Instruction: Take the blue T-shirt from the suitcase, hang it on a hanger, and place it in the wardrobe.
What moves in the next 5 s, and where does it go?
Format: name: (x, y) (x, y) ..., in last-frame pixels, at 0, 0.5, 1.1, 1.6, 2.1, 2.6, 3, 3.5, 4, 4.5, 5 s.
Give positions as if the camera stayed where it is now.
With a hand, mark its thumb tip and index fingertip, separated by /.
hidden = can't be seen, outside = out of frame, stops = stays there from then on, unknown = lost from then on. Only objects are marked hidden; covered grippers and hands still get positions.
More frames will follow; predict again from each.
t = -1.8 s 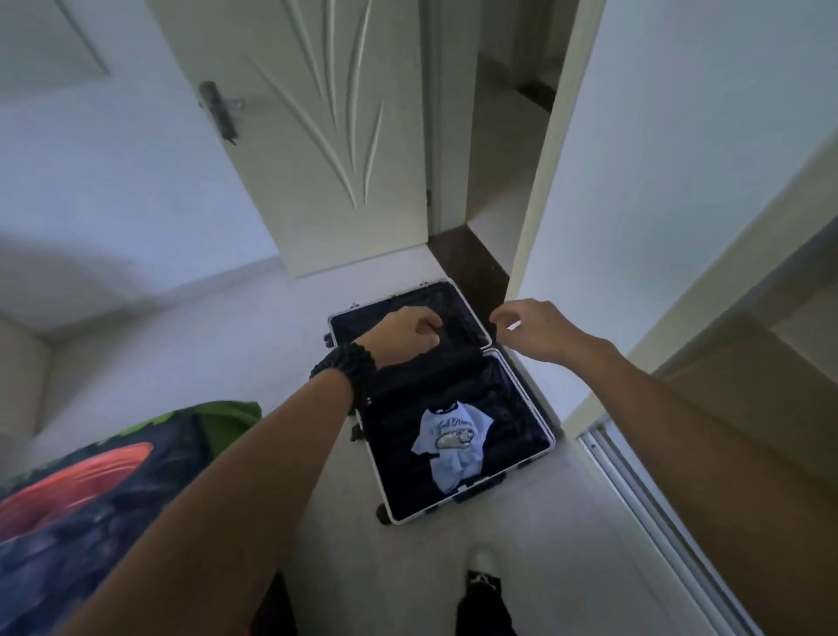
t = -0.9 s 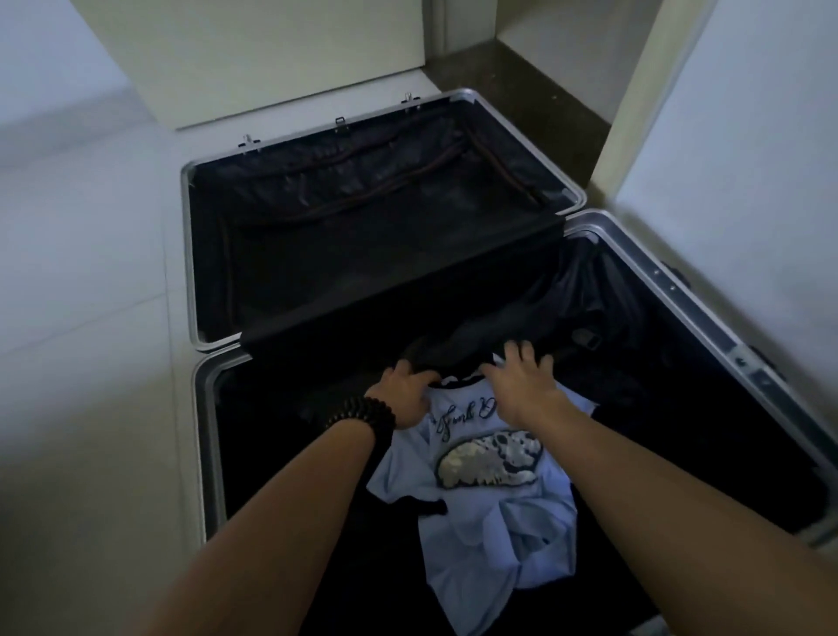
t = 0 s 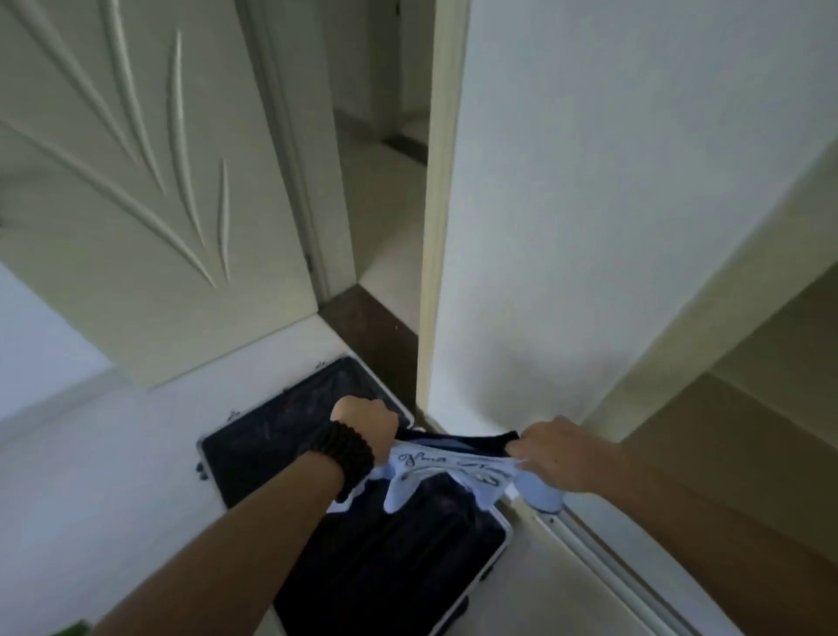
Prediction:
light blue printed T-shirt: (445, 472) outside hidden outside hidden hidden hidden hidden hidden hidden hidden
left hand: (378, 434)/(371, 436) outside unknown

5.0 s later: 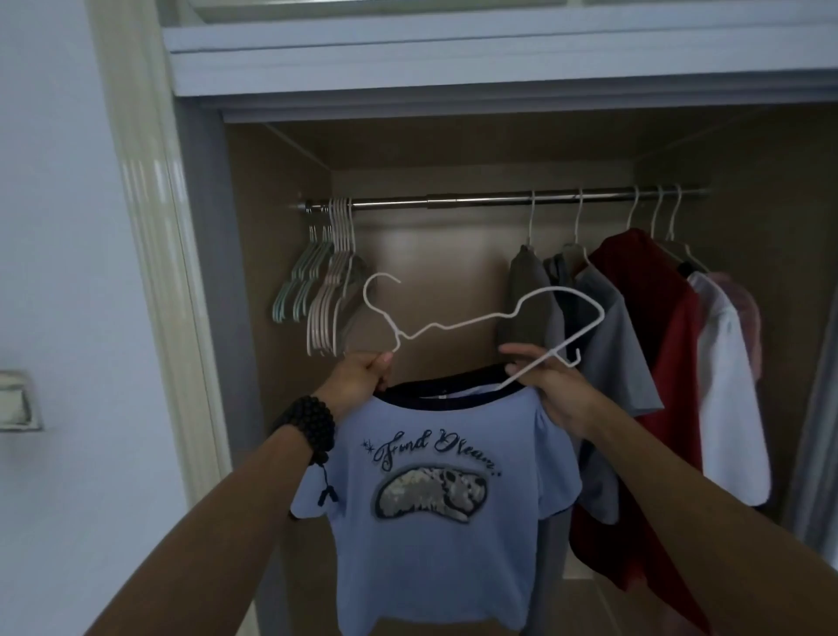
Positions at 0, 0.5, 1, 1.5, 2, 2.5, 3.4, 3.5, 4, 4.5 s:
light blue printed T-shirt: (436, 501) (437, 496) (459, 477) (465, 493) (466, 486) (455, 509) (472, 491) (476, 480) (494, 490) (490, 503)
white wire hanger: (432, 354) (434, 354) (407, 363) (413, 382) (445, 382) (434, 381) (484, 378) (490, 381) (498, 355) (476, 362)
left hand: (389, 351)/(381, 382) (400, 316)/(406, 356) (363, 343)/(366, 369) (397, 358)/(382, 390) (457, 369)/(430, 403) (437, 364)/(431, 383) (382, 383)/(381, 400) (367, 369)/(370, 384) (420, 421)/(411, 410) (445, 406)/(450, 409)
right hand: (508, 372)/(498, 354) (505, 373)/(497, 376) (559, 387)/(547, 385) (574, 357)/(564, 356) (534, 341)/(523, 340) (500, 365)/(496, 348) (551, 385)/(558, 405) (557, 392)/(568, 408) (564, 369)/(559, 383) (537, 375)/(546, 395)

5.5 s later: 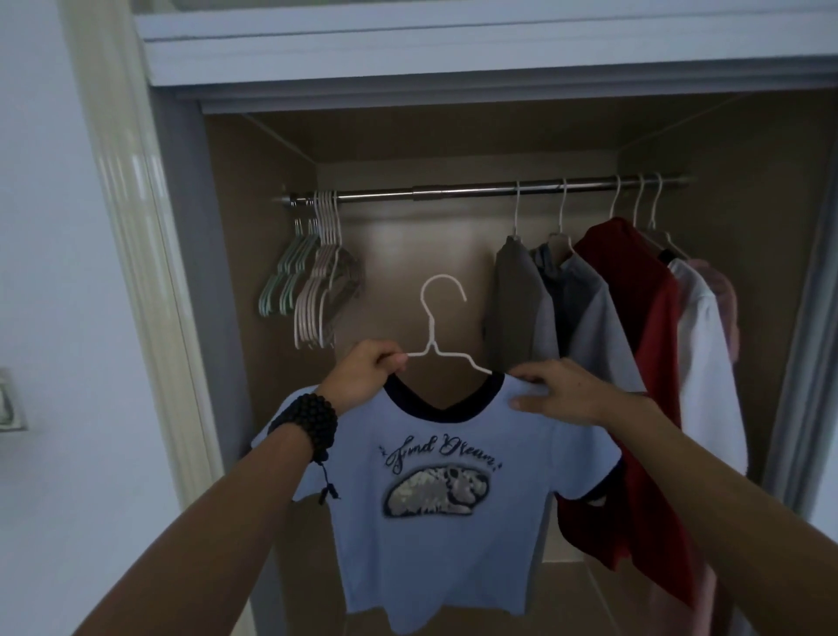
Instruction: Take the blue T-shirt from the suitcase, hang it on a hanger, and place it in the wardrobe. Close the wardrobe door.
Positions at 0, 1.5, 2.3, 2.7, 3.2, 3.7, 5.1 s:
light blue printed T-shirt: (439, 492) (464, 324) (480, 341) (487, 331) (487, 331) (487, 331) hidden
white wire hanger: (433, 351) (461, 221) (469, 248) (469, 246) (469, 246) (469, 246) hidden
sliding wardrobe door with cartoon print: hidden hidden hidden outside outside outside (685, 420)
left hand: (402, 355)/(401, 375) (480, 242)/(493, 239) (492, 279)/(476, 259) (611, 367)/(592, 327) outside outside (442, 491)/(446, 409)
right hand: (513, 400)/(509, 392) (514, 269)/(528, 256) (567, 271)/(563, 283) (757, 360)/(753, 367) outside outside (636, 483)/(606, 404)

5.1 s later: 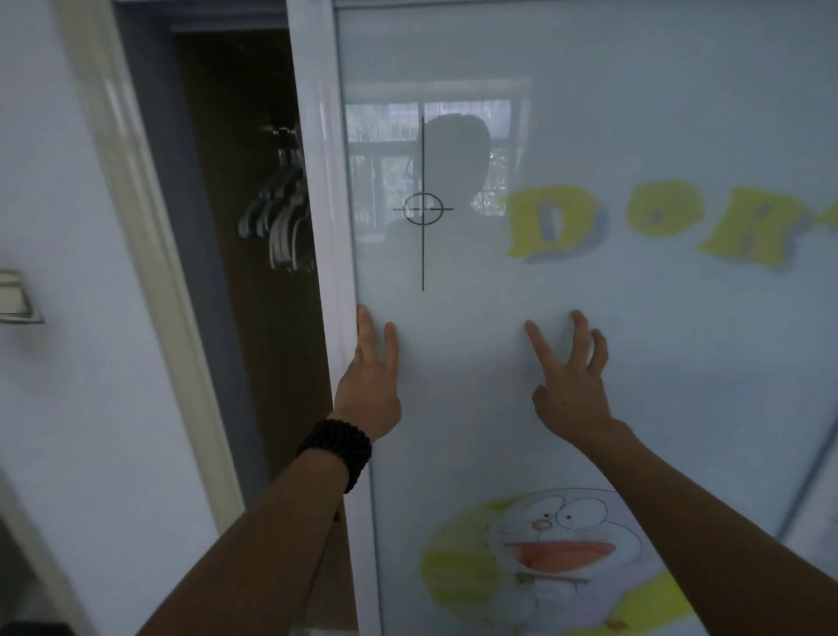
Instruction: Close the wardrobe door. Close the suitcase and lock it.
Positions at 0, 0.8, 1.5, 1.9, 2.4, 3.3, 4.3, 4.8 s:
sliding wardrobe door with cartoon print: (602, 341) (483, 324) outside stops
left hand: (382, 389)/(389, 321) (265, 392)/(258, 323) (142, 430)/(166, 372) outside outside outside outside outside
right hand: (552, 393)/(534, 324) (396, 391)/(390, 318) (299, 392)/(306, 335) outside outside outside outside outside

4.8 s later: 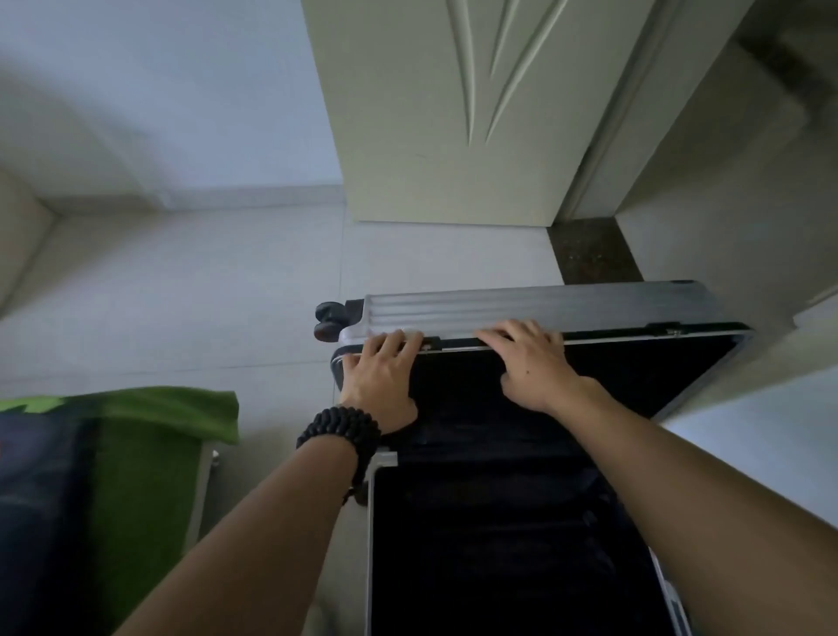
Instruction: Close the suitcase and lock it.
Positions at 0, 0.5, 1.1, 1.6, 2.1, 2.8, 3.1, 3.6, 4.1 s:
silver hard-shell suitcase: (524, 446) (551, 581) outside (524, 583) (530, 611) (528, 606) (528, 609) outside outside
left hand: (406, 400)/(418, 331) outside/(419, 598) outside outside outside outside outside outside outside
right hand: (504, 376)/(477, 328) outside/(527, 588) outside outside outside outside outside outside outside

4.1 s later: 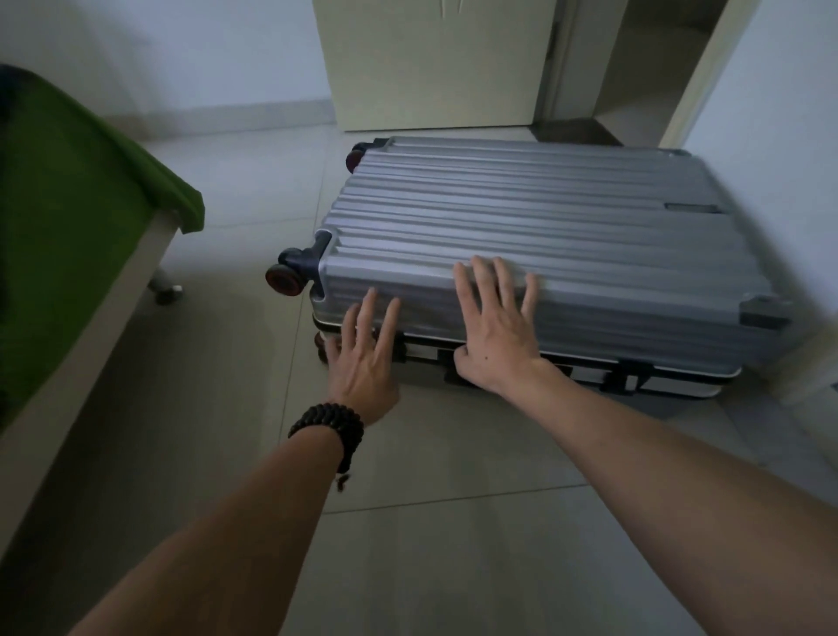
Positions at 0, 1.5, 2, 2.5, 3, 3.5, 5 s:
silver hard-shell suitcase: (530, 260) (523, 265) (528, 266) (523, 263) (523, 259) (532, 263) (405, 225)
left hand: (385, 379)/(391, 300) (389, 398)/(399, 333) (581, 405)/(599, 350) (541, 434)/(555, 372) (532, 426)/(555, 370) (559, 400)/(576, 344) (257, 380)/(257, 299)
right hand: (462, 346)/(460, 264) (478, 355)/(467, 269) (705, 484)/(657, 408) (659, 488)/(609, 408) (632, 490)/(594, 408) (661, 419)/(630, 354) (410, 350)/(368, 310)

